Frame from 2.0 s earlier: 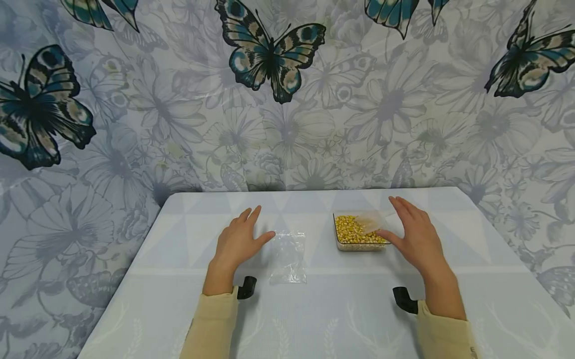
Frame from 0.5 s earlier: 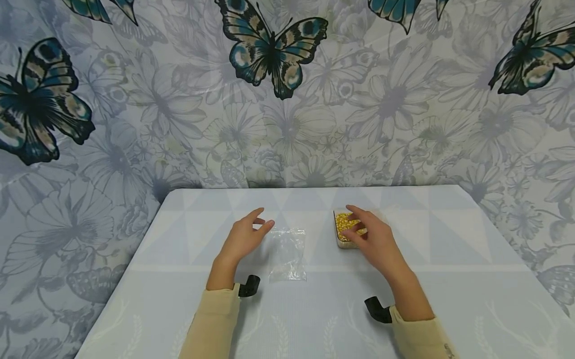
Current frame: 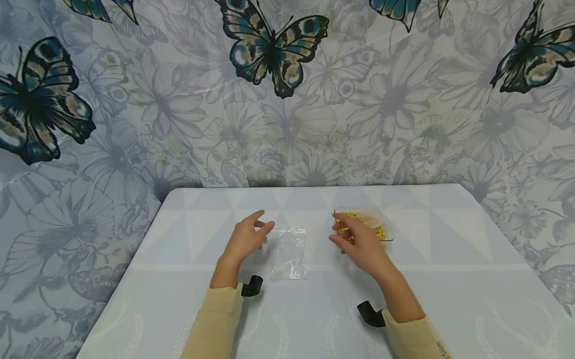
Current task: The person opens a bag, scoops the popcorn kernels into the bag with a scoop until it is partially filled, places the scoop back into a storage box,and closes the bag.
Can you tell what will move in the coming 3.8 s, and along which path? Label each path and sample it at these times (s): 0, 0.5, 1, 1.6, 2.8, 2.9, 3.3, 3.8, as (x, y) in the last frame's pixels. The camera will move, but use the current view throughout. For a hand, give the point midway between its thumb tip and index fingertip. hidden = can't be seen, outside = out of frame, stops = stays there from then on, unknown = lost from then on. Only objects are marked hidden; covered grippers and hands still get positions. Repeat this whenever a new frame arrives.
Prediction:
small clear plastic zip bag: (288, 253) (288, 253) (288, 253) (297, 253) (301, 251) (301, 250) (302, 244) (303, 241)
left hand: (267, 217) (270, 224) (273, 226) (278, 228) (284, 228) stops
right hand: (331, 229) (324, 238) (315, 250) (308, 259) (311, 259) (311, 258) (311, 252) (310, 251)

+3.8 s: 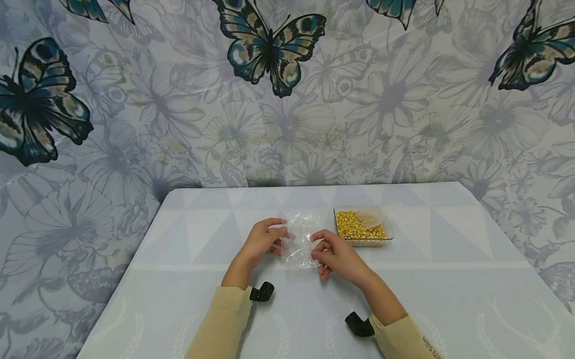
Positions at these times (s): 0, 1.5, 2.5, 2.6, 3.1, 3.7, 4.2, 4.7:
small clear plastic zip bag: (302, 240) (312, 236) (312, 246) (312, 246) (318, 246) (327, 238) (324, 236) (321, 236)
left hand: (286, 226) (295, 223) (307, 237) (307, 236) (308, 235) (305, 246) (299, 247) (298, 235)
right hand: (310, 250) (336, 220) (326, 240) (325, 243) (330, 241) (345, 231) (345, 232) (340, 235)

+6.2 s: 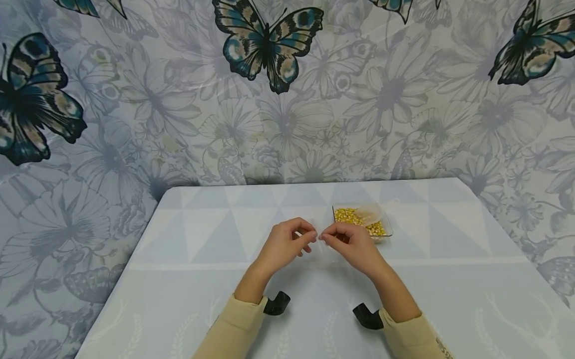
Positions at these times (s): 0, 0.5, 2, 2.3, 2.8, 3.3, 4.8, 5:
left hand: (317, 236) (320, 239) (321, 249) (319, 250) (315, 250) (318, 253) (305, 248) (310, 246)
right hand: (321, 240) (320, 242) (319, 252) (319, 253) (321, 250) (320, 248) (329, 242) (328, 244)

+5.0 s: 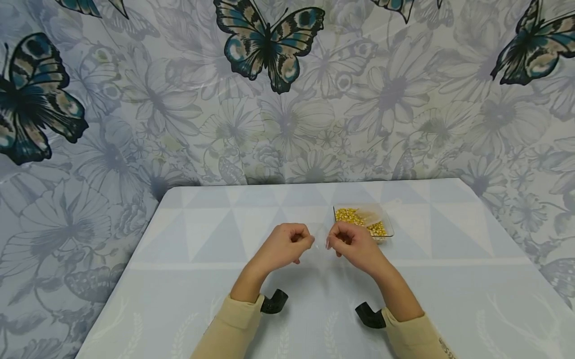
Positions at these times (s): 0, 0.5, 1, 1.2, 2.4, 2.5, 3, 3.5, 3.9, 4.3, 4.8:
small clear plastic zip bag: (320, 243) (321, 244) (323, 245) (323, 246) (313, 233) (313, 233) (315, 235) stops
left hand: (311, 246) (325, 233) (326, 245) (324, 244) (309, 221) (310, 222) (315, 228) (317, 232) (308, 231) (310, 232) (312, 232)

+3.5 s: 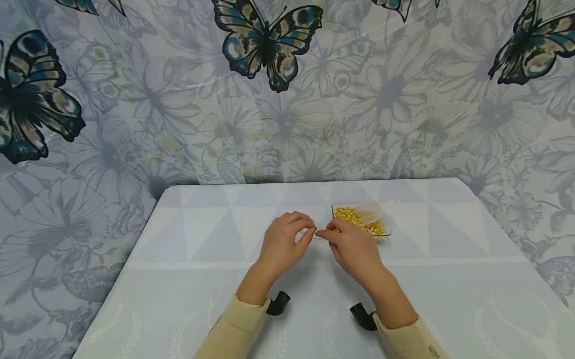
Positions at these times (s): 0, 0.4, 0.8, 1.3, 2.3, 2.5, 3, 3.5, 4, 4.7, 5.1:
small clear plastic zip bag: (315, 236) (315, 236) (315, 236) (317, 236) (317, 237) (317, 237) (316, 236) (315, 235) (314, 234) (311, 230) (306, 228)
left hand: (315, 231) (306, 230) (309, 231) (311, 231) (309, 232) (308, 232) (309, 228) (307, 226) (305, 223) (297, 218) (291, 214)
right hand: (324, 238) (326, 234) (322, 234) (324, 236) (328, 233) (328, 233) (326, 233) (325, 233) (323, 229) (343, 213) (368, 204)

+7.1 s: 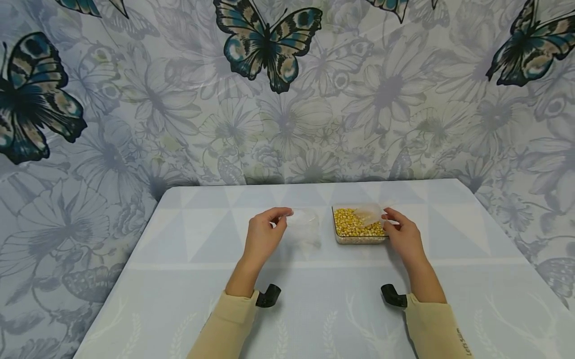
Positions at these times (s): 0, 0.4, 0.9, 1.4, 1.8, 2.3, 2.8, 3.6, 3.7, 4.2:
small clear plastic zip bag: (304, 229) (302, 228) (297, 226) (291, 224) (289, 225) (287, 225) (286, 225) (286, 225) (286, 225) (281, 226)
clear storage box of popcorn kernels: (360, 225) (357, 225) (347, 228) (336, 232) (329, 235) (324, 237) stops
translucent plastic scoop: (371, 215) (368, 215) (358, 218) (347, 222) (341, 225) (335, 227) stops
left hand: (288, 215) (286, 213) (280, 212) (273, 208) (271, 209) (271, 211) (270, 211) (272, 210) (271, 210) (267, 213)
right hand: (387, 215) (385, 215) (376, 220) (363, 227) (356, 231) (349, 232) (346, 233) (354, 218) stops

